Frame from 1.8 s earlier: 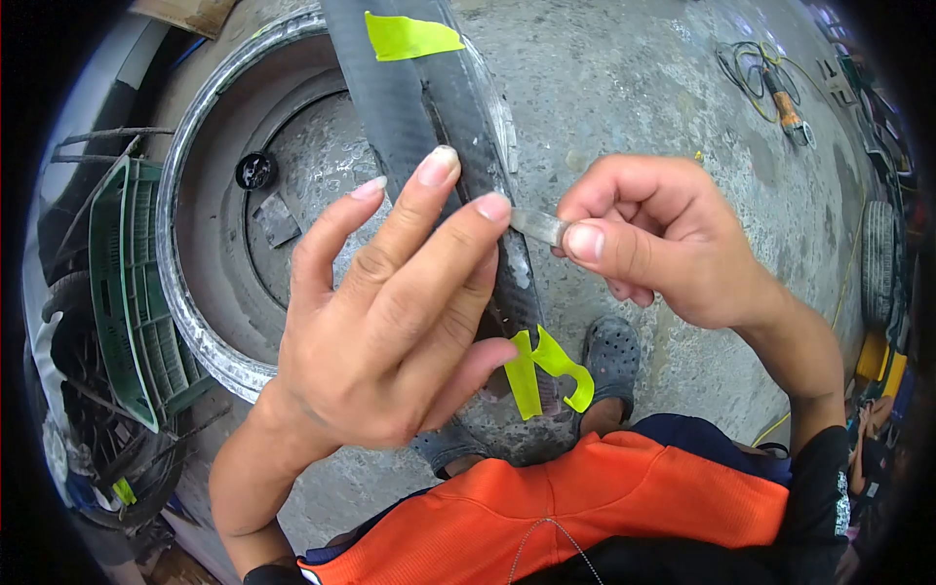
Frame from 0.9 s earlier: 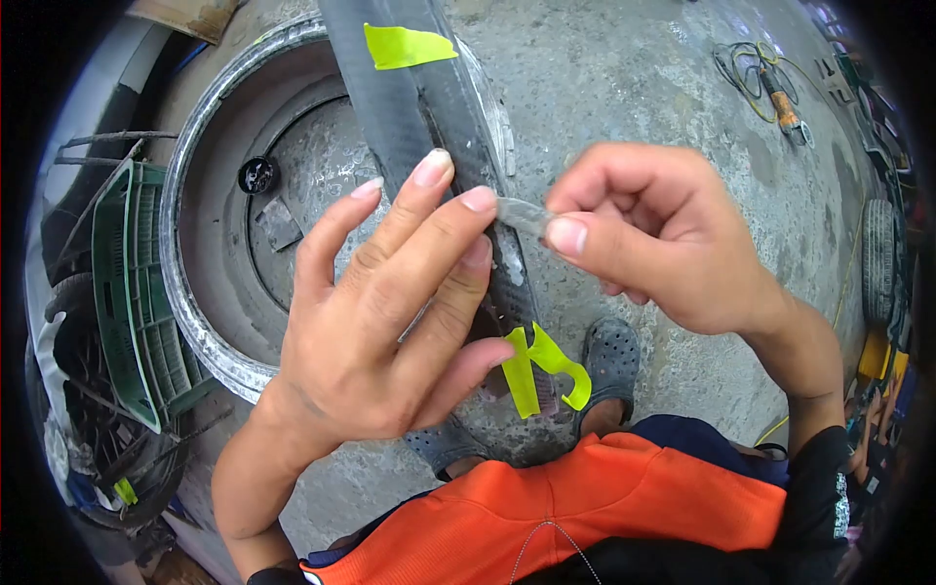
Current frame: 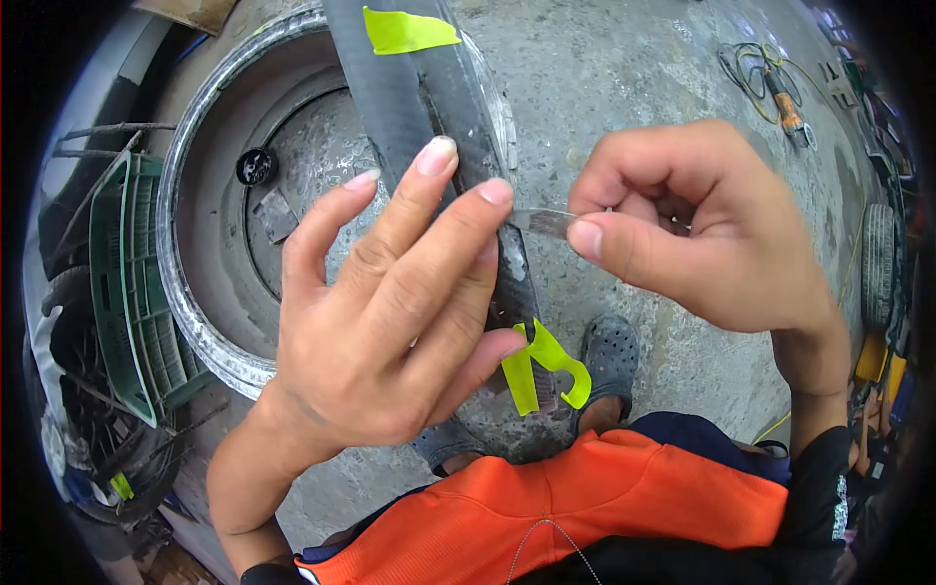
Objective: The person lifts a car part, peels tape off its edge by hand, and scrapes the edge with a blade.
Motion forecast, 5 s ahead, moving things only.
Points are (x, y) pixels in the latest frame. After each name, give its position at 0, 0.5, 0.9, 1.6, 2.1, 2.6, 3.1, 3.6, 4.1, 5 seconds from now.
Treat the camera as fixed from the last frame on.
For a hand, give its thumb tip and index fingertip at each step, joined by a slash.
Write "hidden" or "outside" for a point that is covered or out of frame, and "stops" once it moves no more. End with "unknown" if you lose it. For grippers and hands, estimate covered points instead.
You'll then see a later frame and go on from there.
thin metal scraper blade: (553, 224) (562, 224) (554, 233) (565, 234) (544, 238) (552, 228) (543, 230) (575, 241) (565, 237) (551, 233)
left hand: (494, 340)/(477, 243) (474, 336)/(481, 235) (485, 336)/(474, 244) (486, 335)/(475, 237) (489, 339)/(479, 244) (477, 332)/(475, 237) (495, 335)/(476, 240) (425, 325)/(432, 258) (367, 272)/(355, 244) (441, 292)/(456, 240)
right hand: (583, 240)/(603, 245) (583, 240)/(583, 245) (586, 257)/(597, 256) (594, 259)/(602, 255) (570, 264)/(577, 264) (574, 261)/(577, 260) (566, 259)/(580, 264) (592, 262)/(595, 263) (589, 267)/(601, 262) (579, 257)/(600, 265)

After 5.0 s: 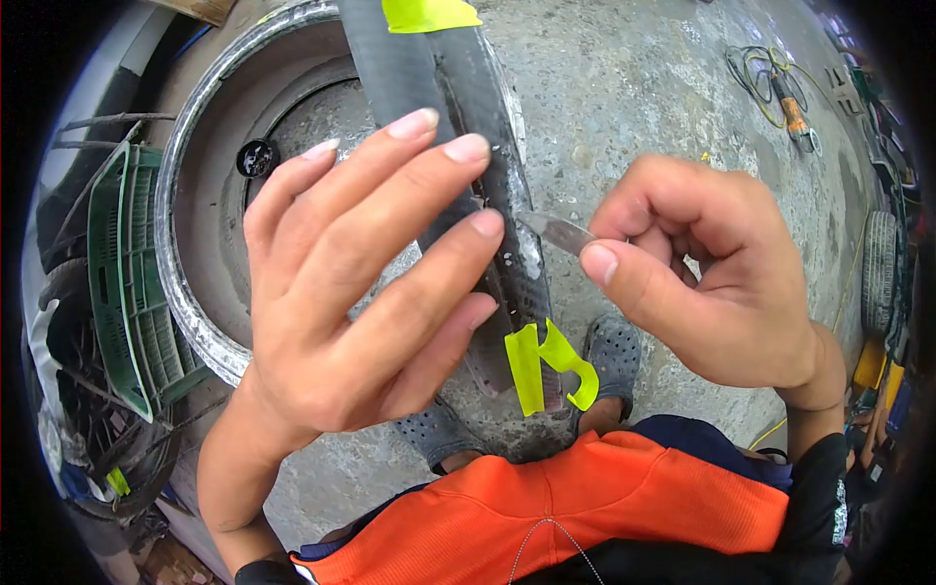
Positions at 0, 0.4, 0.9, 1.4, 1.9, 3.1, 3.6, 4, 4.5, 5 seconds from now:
thin metal scraper blade: (569, 237) (557, 234) (561, 236) (568, 244) (564, 241) (559, 245) (560, 242) (557, 239) (559, 238) (593, 233)
left hand: (452, 295)/(470, 242) (425, 291)/(487, 229) (430, 285)/(499, 213) (431, 297)/(490, 233) (430, 295)/(484, 230) (411, 298)/(480, 218) (416, 297)/(483, 222) (417, 298)/(491, 221) (414, 298)/(485, 242) (401, 325)/(487, 274)
right hand: (597, 263)/(619, 272) (579, 260)/(590, 264) (578, 254)/(579, 265) (598, 275)/(614, 276) (593, 267)/(608, 273) (582, 277)/(589, 278) (579, 275)/(590, 272) (577, 252)/(578, 267) (582, 271)/(585, 269) (617, 260)/(619, 248)

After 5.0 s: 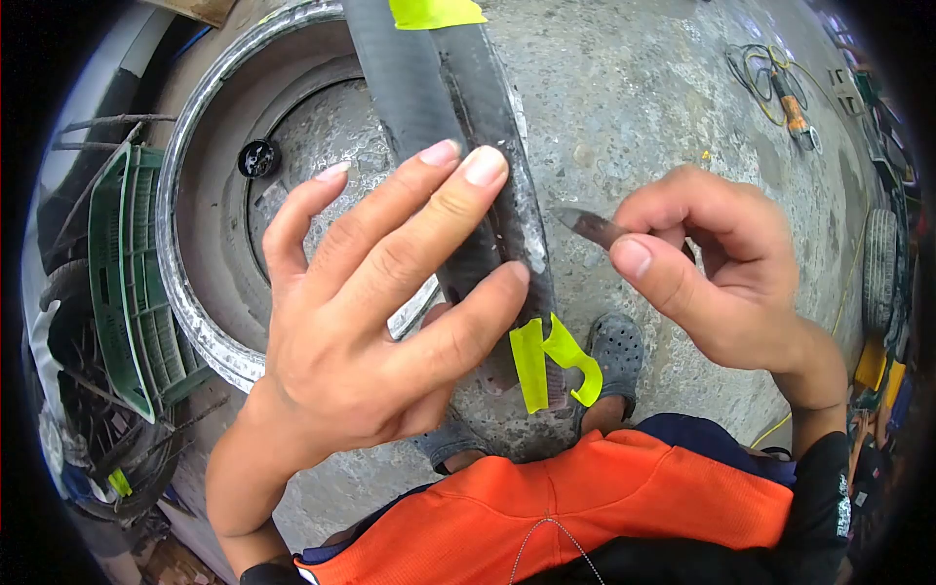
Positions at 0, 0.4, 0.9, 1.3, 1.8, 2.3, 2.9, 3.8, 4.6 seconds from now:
thin metal scraper blade: (598, 230) (588, 248) (567, 266) (577, 257) (562, 263) (579, 261) (561, 261) (562, 255) (565, 247)
left hand: (407, 322)/(493, 270) (403, 323)/(486, 273) (416, 327)/(515, 244) (390, 309)/(496, 220) (407, 309)/(496, 230) (400, 299)/(487, 227) stops
right hand: (622, 256)/(624, 244) (614, 275)/(623, 272) (584, 285)/(586, 288) (592, 289)/(601, 286) (569, 304)/(585, 295) (593, 283)/(599, 279) (568, 289)/(581, 287) (578, 290)/(588, 287) (586, 280)/(595, 277)

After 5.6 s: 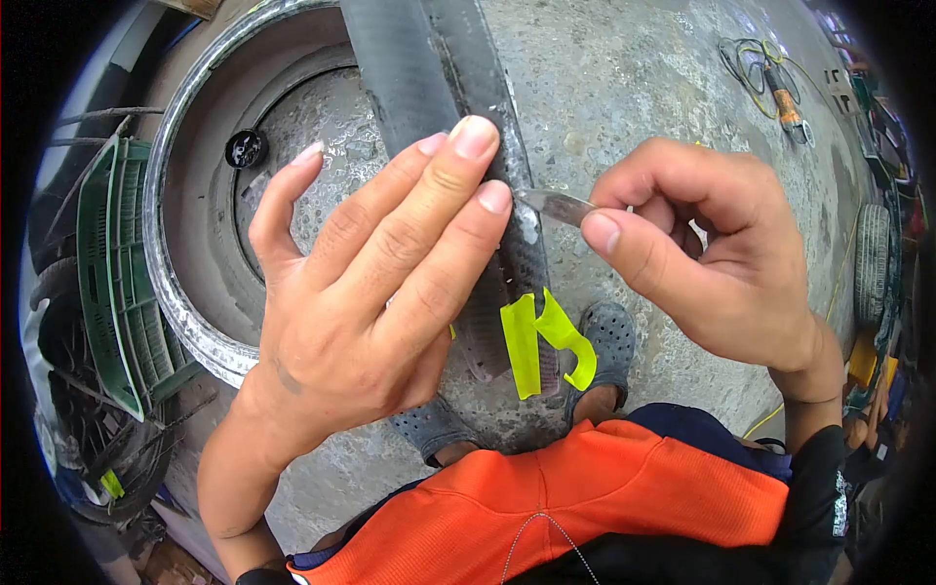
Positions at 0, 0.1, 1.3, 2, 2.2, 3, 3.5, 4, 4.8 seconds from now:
thin metal scraper blade: (567, 209) (569, 210) (593, 184) (578, 177) (571, 181) (569, 207) (573, 197) (571, 186) (570, 213)
right hand: (602, 238)/(614, 238) (604, 235)/(618, 235) (611, 191)/(621, 182) (604, 180)/(609, 168) (599, 184)/(604, 171) (594, 212)/(600, 232) (597, 210)/(604, 211) (606, 188)/(615, 178) (600, 221)/(613, 230)

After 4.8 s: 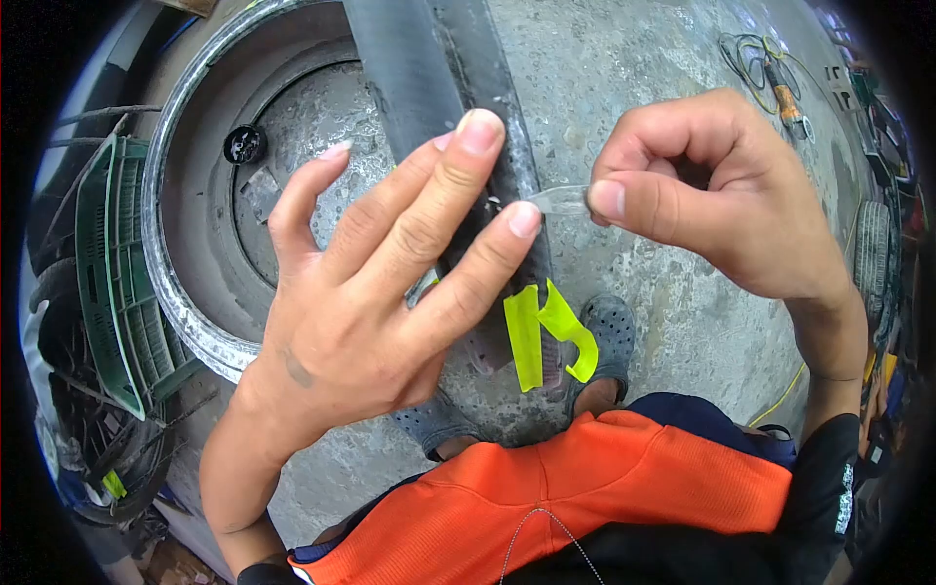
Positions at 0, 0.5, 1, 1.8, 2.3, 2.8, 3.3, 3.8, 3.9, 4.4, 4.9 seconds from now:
thin metal scraper blade: (570, 200) (596, 191) (560, 224) (571, 189) (558, 178) (557, 189) (575, 202) (577, 217) (607, 198) (574, 229) (610, 153)
left hand: (408, 286)/(523, 215) (398, 305)/(490, 215) (402, 298)/(494, 218) (427, 320)/(534, 261) (424, 323)/(527, 261) (421, 300)/(521, 229) (413, 308)/(525, 233) (409, 314)/(520, 241) (410, 315)/(522, 258) (420, 327)/(505, 209) (415, 332)/(518, 265)
right hand: (601, 208)/(614, 218) (620, 200)/(631, 197) (599, 235)/(609, 238) (610, 177)/(610, 148) (600, 166)/(602, 142) (603, 173)/(614, 157) (606, 211)/(633, 214) (602, 231)/(621, 251) (624, 210)/(630, 215) (620, 225)/(622, 201) (634, 167)/(627, 128)

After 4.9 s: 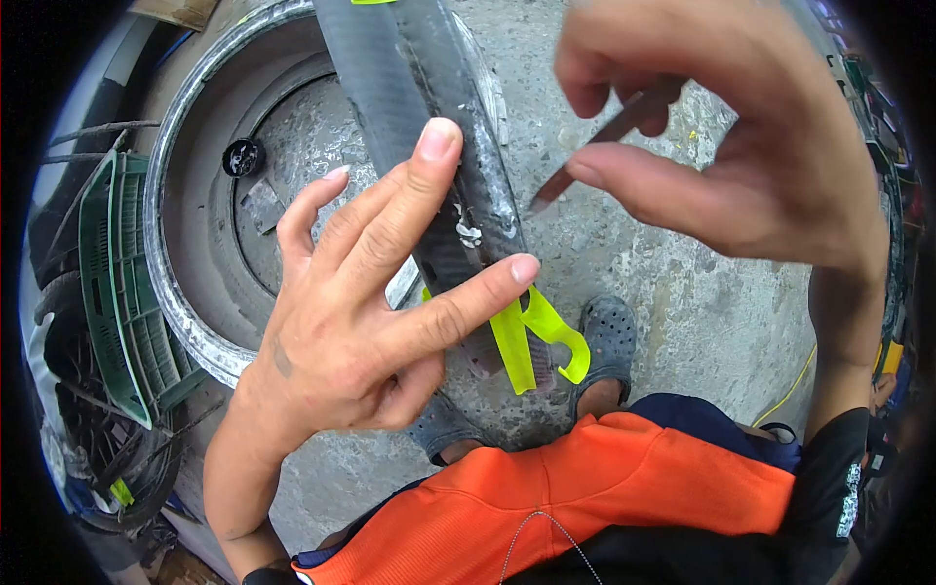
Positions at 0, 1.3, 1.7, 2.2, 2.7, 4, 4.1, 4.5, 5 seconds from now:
thin metal scraper blade: (585, 156) (482, 203) (559, 225) (594, 200) (582, 211) (607, 161) (592, 162) (508, 197) hidden
left hand: (406, 340)/(502, 272) (401, 324)/(502, 245) (401, 329)/(516, 271) (405, 337)/(521, 286) (389, 337)/(493, 271) (391, 322)/(498, 246) (397, 332)/(510, 283) (398, 344)/(517, 284) (409, 342)/(523, 280)
right hand: (611, 169)/(600, 130) (469, 121)/(446, 89) (578, 220)/(616, 197) (615, 210)/(646, 184) (611, 221)/(636, 204) (617, 172)/(644, 131) (615, 171)/(641, 128) (550, 129)/(532, 99) (479, 117)/(442, 109)

